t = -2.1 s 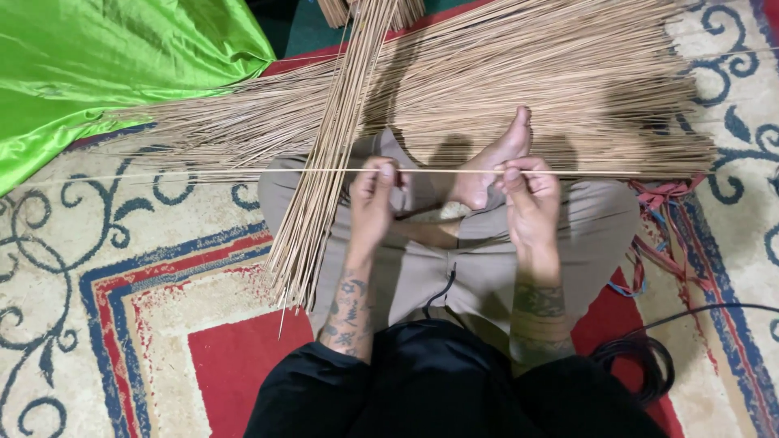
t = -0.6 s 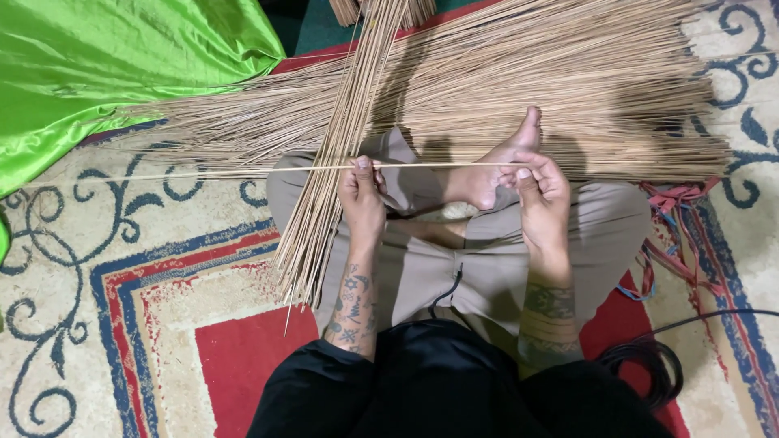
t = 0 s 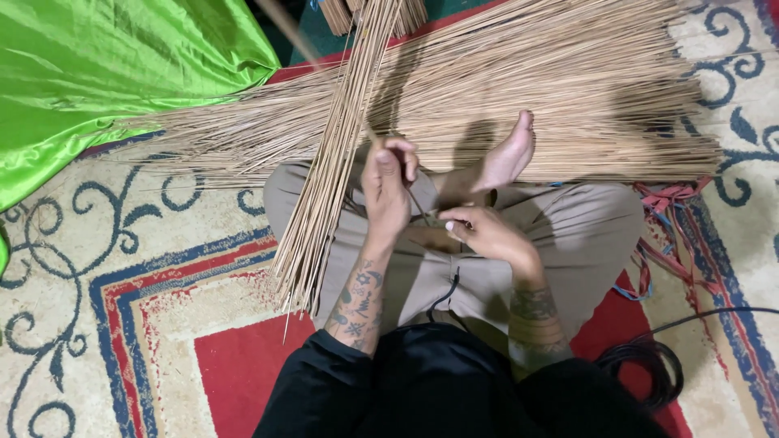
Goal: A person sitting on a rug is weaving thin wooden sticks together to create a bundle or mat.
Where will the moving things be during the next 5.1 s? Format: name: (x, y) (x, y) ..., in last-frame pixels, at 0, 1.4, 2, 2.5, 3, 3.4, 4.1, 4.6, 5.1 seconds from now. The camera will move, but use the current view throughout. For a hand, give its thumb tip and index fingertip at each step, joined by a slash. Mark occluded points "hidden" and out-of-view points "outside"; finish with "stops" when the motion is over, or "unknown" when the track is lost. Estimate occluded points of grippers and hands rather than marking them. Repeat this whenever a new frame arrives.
thin wooden stick: hidden hidden hidden hidden (588, 178) (614, 176) (583, 176) (599, 197) (547, 171)
left hand: (378, 149)/(411, 145) (319, 195)/(306, 179) (407, 145)/(410, 137) (395, 132)/(399, 127) (462, 175)/(469, 170) (397, 170)/(397, 161) (387, 159)/(391, 162) (435, 177)/(438, 172) (354, 169)/(360, 166)
right hand: (451, 226)/(440, 221) (443, 178)/(437, 170) (450, 177)/(444, 170) (447, 178)/(441, 172) (497, 165)/(482, 160) (690, 181)/(667, 185) (643, 173)/(621, 173) (470, 181)/(463, 177) (519, 169)/(511, 174)

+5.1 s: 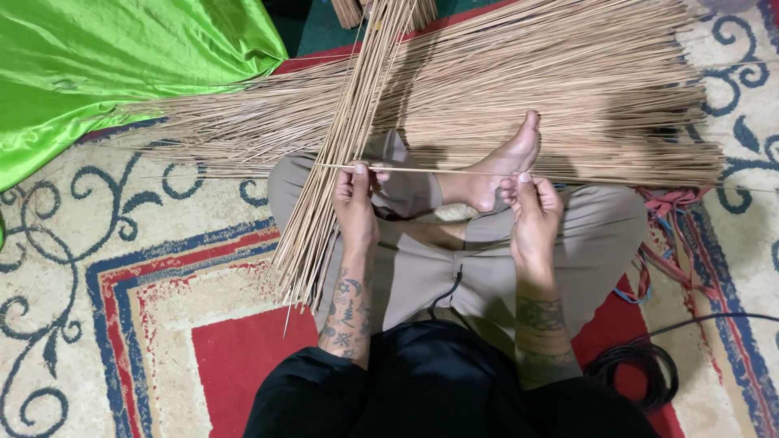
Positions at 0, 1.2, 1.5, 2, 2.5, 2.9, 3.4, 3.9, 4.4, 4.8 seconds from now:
thin wooden stick: (554, 176) (516, 181) (512, 184) (513, 188) (514, 187) (514, 191) stops
left hand: (359, 167)/(365, 165) (403, 179)/(404, 176) (406, 182)/(406, 177) (413, 184)/(412, 180) (424, 190)/(422, 186) (415, 187)/(414, 183) (419, 191)/(420, 188) (456, 193)/(459, 176) (453, 194)/(456, 191) (437, 195)/(443, 195)
right hand: (525, 174)/(517, 178) (501, 181)/(491, 174) (489, 184)/(482, 178) (480, 190)/(478, 182) (484, 187)/(484, 185) (497, 181)/(478, 184) (488, 181)/(480, 192) (484, 187)/(474, 189) (472, 190)/(462, 192) (461, 195)/(452, 197)

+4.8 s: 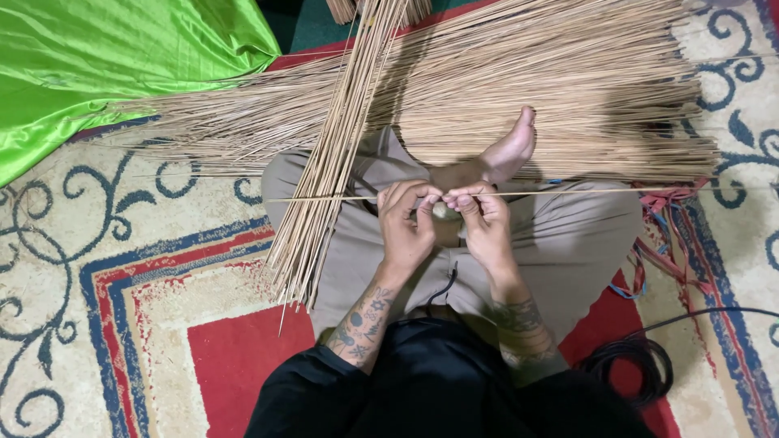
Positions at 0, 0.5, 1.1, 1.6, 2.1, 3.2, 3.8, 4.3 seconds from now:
thin wooden stick: (511, 193) (496, 182) (480, 164) hidden hidden hidden hidden hidden
thin wooden stick: hidden hidden hidden hidden hidden (603, 223) (623, 218) (566, 218)
left hand: (435, 193)/(441, 194) (427, 212)/(425, 206) (421, 212)/(436, 196) (340, 179)/(343, 162) (416, 147)/(412, 131) (452, 175)/(457, 168) (459, 175)/(466, 166) (427, 169)/(433, 167)
right hand: (459, 193)/(450, 195) (498, 175)/(484, 183) (486, 154)/(473, 159) (442, 160)/(439, 154) (453, 166)/(451, 158) (459, 169)/(455, 164) (505, 178)/(502, 173) (475, 179)/(468, 177)

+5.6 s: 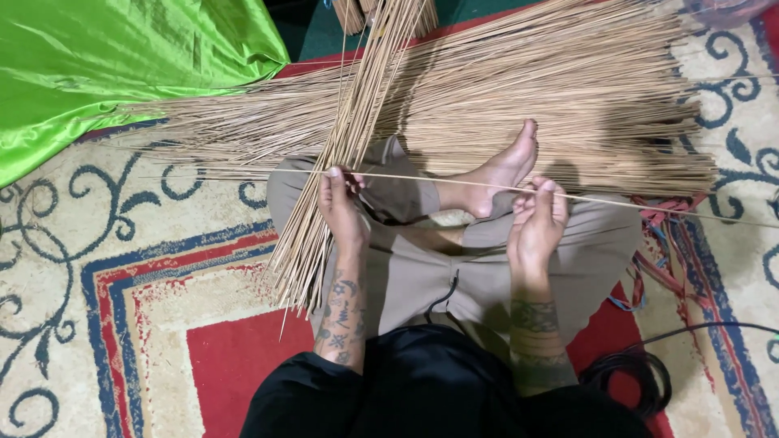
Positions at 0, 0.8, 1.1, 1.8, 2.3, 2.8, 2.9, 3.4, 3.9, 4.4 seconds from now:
thin wooden stick: (517, 190) (352, 189) (335, 182) (302, 183) (305, 178) (278, 167) (273, 152) (268, 115) (533, 94) (476, 104)
left hand: (331, 169)/(345, 168) (411, 182)/(417, 188) (352, 175)/(362, 178) (405, 182)/(416, 185) (425, 187)/(431, 183) (439, 192)/(440, 191) (437, 189)/(439, 190) (428, 181)/(434, 186) (454, 223)/(457, 225) (348, 187)/(351, 180)
right hand: (555, 181)/(540, 176) (494, 187)/(485, 183) (544, 182)/(534, 177) (503, 188)/(493, 183) (498, 188)/(488, 184) (479, 195)/(468, 192) (476, 195)/(465, 192) (477, 197)/(466, 191) (478, 177)/(463, 172) (464, 178)/(461, 171)

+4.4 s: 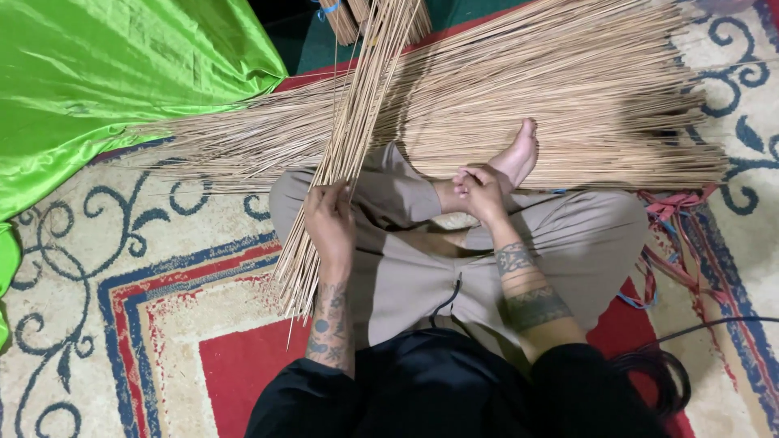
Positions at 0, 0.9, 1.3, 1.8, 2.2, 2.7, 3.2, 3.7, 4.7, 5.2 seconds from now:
bundle of thin sticks: (349, 144) (349, 144) (349, 144) (362, 130) (421, 106) (497, 67) (474, 90) (497, 80) (442, 66) (451, 57)
thin wooden stick: (467, 102) (397, 119) (397, 119) hidden hidden hidden hidden hidden hidden hidden
left hand: (344, 192)/(346, 185) (417, 154)/(420, 144) (430, 157)/(427, 137) (359, 196)/(346, 174) (403, 249)/(391, 218) (354, 216)/(390, 209) (375, 204)/(394, 191) (429, 192)/(396, 157) (445, 150)/(444, 141) (443, 145)/(439, 131)
right hand: (464, 175)/(460, 169) (458, 177)/(455, 173) (450, 174)/(453, 175) (341, 131)/(345, 138) (441, 35)/(430, 55) outside (447, 83)/(441, 86) (484, 66)/(477, 96) (406, 53)/(414, 77) (418, 38)/(421, 63)

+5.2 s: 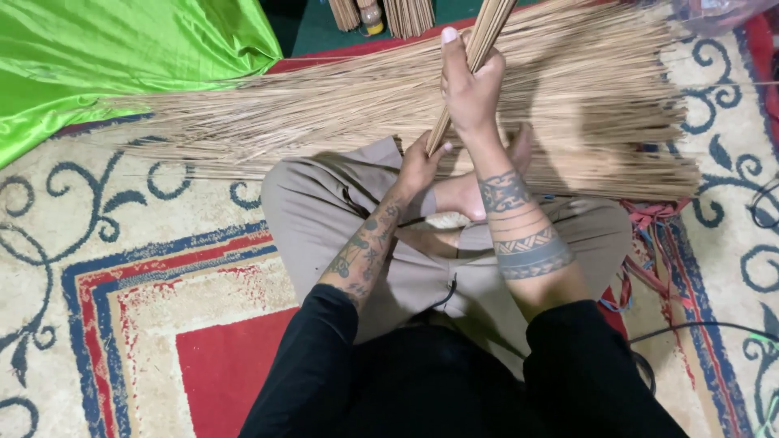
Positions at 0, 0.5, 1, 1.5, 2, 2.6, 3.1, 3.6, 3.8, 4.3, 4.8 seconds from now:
bundle of thin sticks: (472, 61) (463, 70) (361, 44) (344, 97) (341, 113) stops
thin wooden stick: hidden hidden hidden hidden hidden hidden (612, 234) (549, 209) (542, 196) (514, 203) (495, 186)
left hand: (448, 148)/(444, 133) (411, 205)/(403, 200) (318, 203)/(304, 200) (331, 206)/(288, 190) (391, 182)/(370, 161) (397, 156)/(400, 144) (468, 185)/(476, 169) (439, 173)/(439, 164) (443, 175)/(447, 177) (452, 187)/(456, 195) (399, 171)/(406, 176)
right hand: (448, 39)/(449, 65) (467, 12)/(462, 27) (440, 149)/(440, 134) (446, 153)/(441, 144) (456, 147)/(450, 140) (503, 137)/(504, 129) (506, 181)/(496, 178) (540, 191)/(527, 192) (484, 175)/(468, 177) (468, 187)/(459, 190) (511, 180)/(496, 181)

